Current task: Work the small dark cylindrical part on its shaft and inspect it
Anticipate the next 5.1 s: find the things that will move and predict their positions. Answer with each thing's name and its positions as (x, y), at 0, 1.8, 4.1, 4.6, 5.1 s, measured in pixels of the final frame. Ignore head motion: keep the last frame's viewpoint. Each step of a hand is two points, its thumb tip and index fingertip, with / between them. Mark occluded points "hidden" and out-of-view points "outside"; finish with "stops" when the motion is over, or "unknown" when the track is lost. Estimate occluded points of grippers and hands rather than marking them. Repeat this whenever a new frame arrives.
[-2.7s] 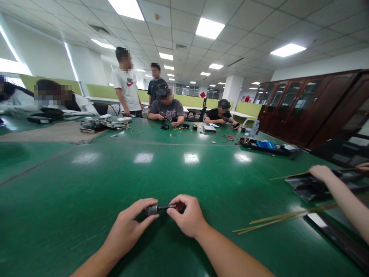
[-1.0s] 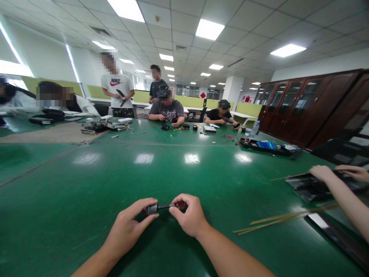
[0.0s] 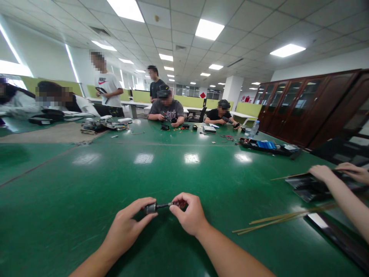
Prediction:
right hand: (173, 206)/(173, 205) (159, 219)/(156, 221) (156, 237)/(154, 234) (165, 223)/(166, 201) (164, 224)/(162, 214)

